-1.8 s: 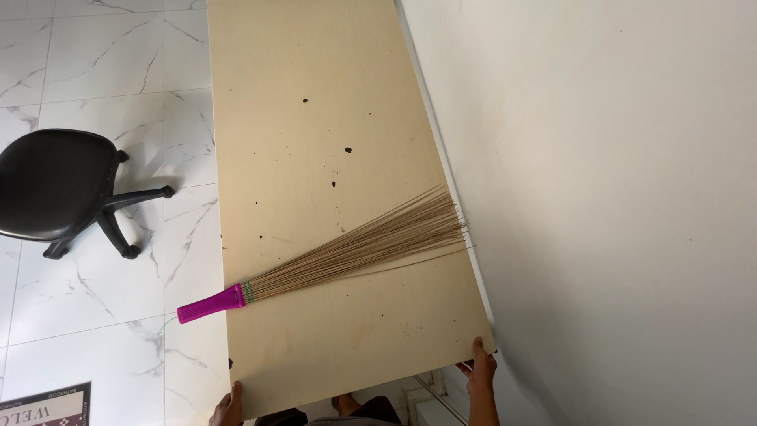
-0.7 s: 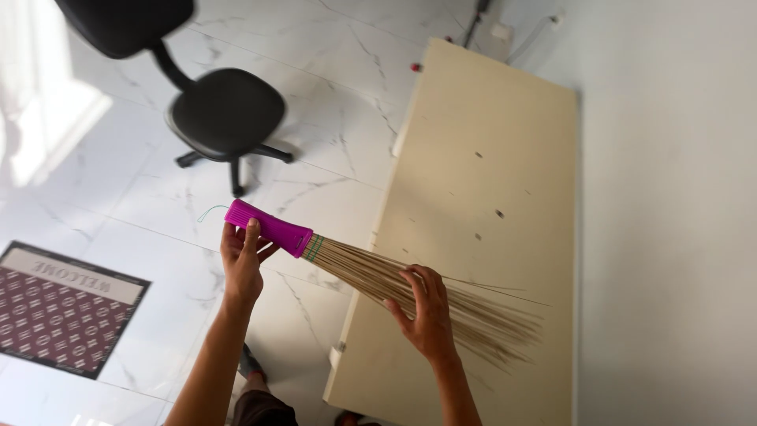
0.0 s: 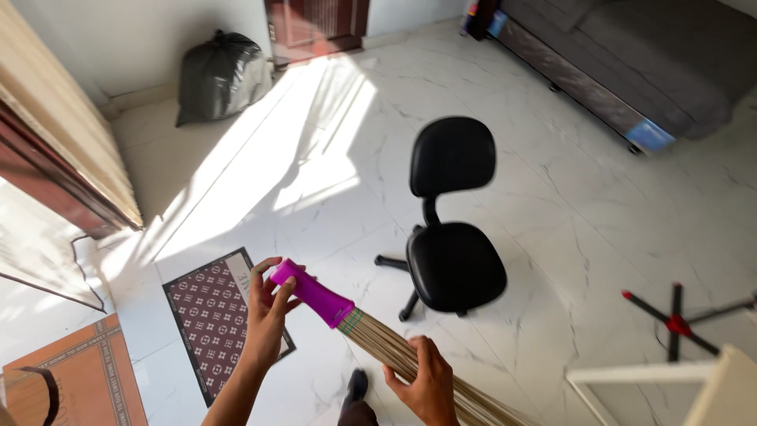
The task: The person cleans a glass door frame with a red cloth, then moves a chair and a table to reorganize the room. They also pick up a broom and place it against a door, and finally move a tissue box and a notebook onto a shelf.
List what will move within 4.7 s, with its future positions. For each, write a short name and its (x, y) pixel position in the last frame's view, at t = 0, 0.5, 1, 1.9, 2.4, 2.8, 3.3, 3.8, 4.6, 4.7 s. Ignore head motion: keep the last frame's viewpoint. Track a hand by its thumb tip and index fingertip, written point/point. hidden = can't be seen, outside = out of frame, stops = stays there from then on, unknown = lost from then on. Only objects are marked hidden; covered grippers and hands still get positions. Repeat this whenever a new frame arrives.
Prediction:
stick broom with purple handle: (393, 350) (353, 194) (314, 101) outside outside outside outside outside outside outside
left hand: (286, 277)/(283, 263) (234, 119)/(241, 125) (223, 4)/(224, 5) outside outside outside outside outside outside outside
right hand: (386, 364)/(411, 342) (349, 191)/(359, 175) (322, 100)/(328, 98) outside outside outside outside outside outside outside

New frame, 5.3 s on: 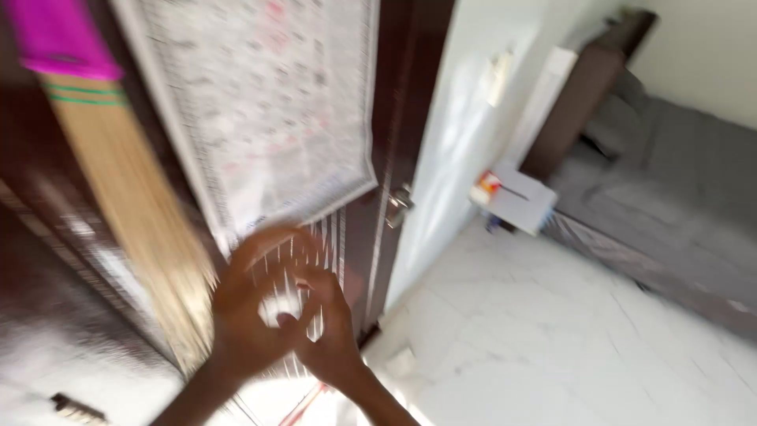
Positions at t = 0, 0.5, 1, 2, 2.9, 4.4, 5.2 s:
white notebook: (516, 186) (516, 186) (516, 186) (516, 186) (516, 186) (516, 184) (548, 187)
left hand: (315, 275)/(310, 247) outside outside (626, 225)/(624, 220) (546, 195)/(541, 200) (525, 191)/(524, 199) (551, 189)/(538, 197)
right hand: (284, 316)/(300, 272) outside outside (695, 264)/(679, 265) (603, 173)/(598, 177) (537, 183)/(535, 183) (561, 182)/(557, 189)

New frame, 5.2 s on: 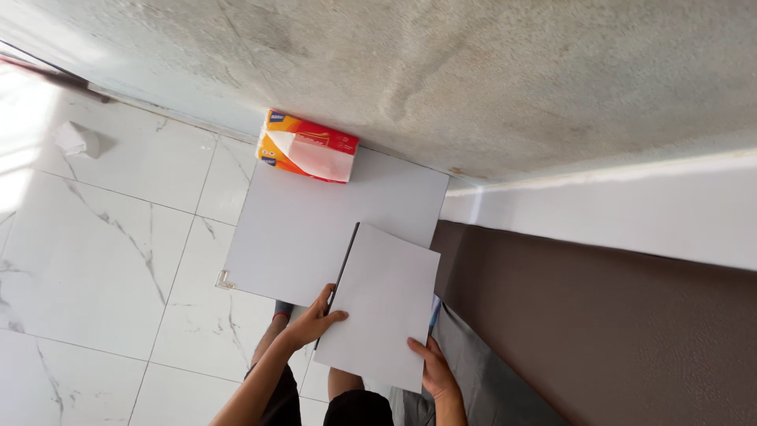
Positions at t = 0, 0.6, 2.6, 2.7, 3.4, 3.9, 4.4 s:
red and orange tissue pack: (307, 148) (307, 148) outside outside outside hidden hidden
left hand: (346, 311)/(337, 284) (249, 150)/(241, 142) outside outside outside unknown

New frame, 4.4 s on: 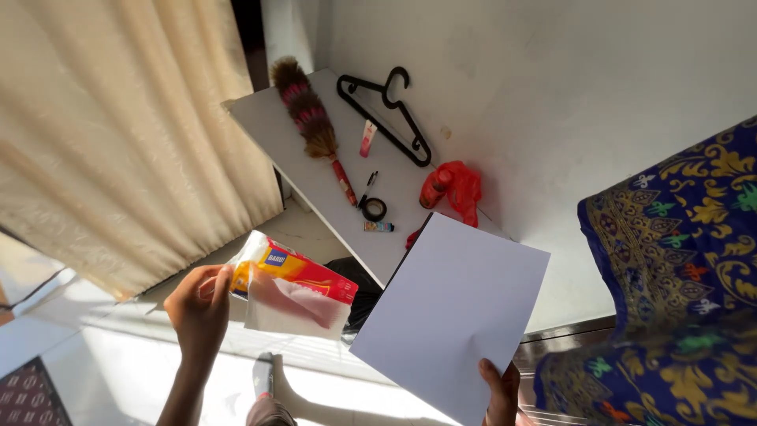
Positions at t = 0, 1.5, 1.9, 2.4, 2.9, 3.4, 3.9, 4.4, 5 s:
red and orange tissue pack: (296, 292) (299, 149) (306, 145) (316, 154) (333, 129) (350, 82) (360, 116) stops
white notebook: (452, 315) (386, 268) (390, 261) (395, 257) (384, 228) stops
left hand: (227, 271)/(228, 270) (251, 126)/(254, 130) (262, 116)/(266, 121) (279, 120)/(284, 125) (297, 92)/(301, 97) (316, 57)/(320, 61) (332, 88)/(331, 99) (310, 110)/(310, 107) (286, 134)/(292, 104)
right hand: (481, 362)/(480, 343) (395, 295)/(404, 294) (400, 285)/(408, 285) (396, 277)/(420, 288) (390, 229)/(412, 233) (338, 152)/(350, 147) (327, 160)/(329, 149) (333, 154)/(333, 139) (293, 163)/(296, 150)

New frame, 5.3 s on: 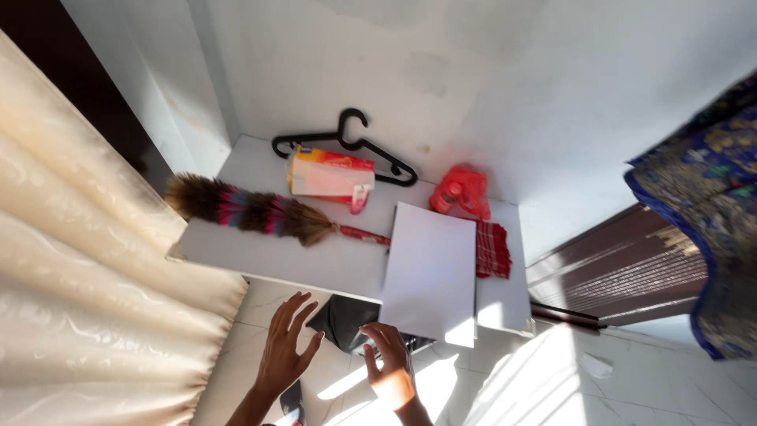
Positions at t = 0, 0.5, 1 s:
left hand: (321, 334)/(315, 301) outside/(380, 422) outside/(284, 412)
right hand: (365, 347)/(363, 330) (439, 397)/(440, 376) (328, 252)/(330, 226)

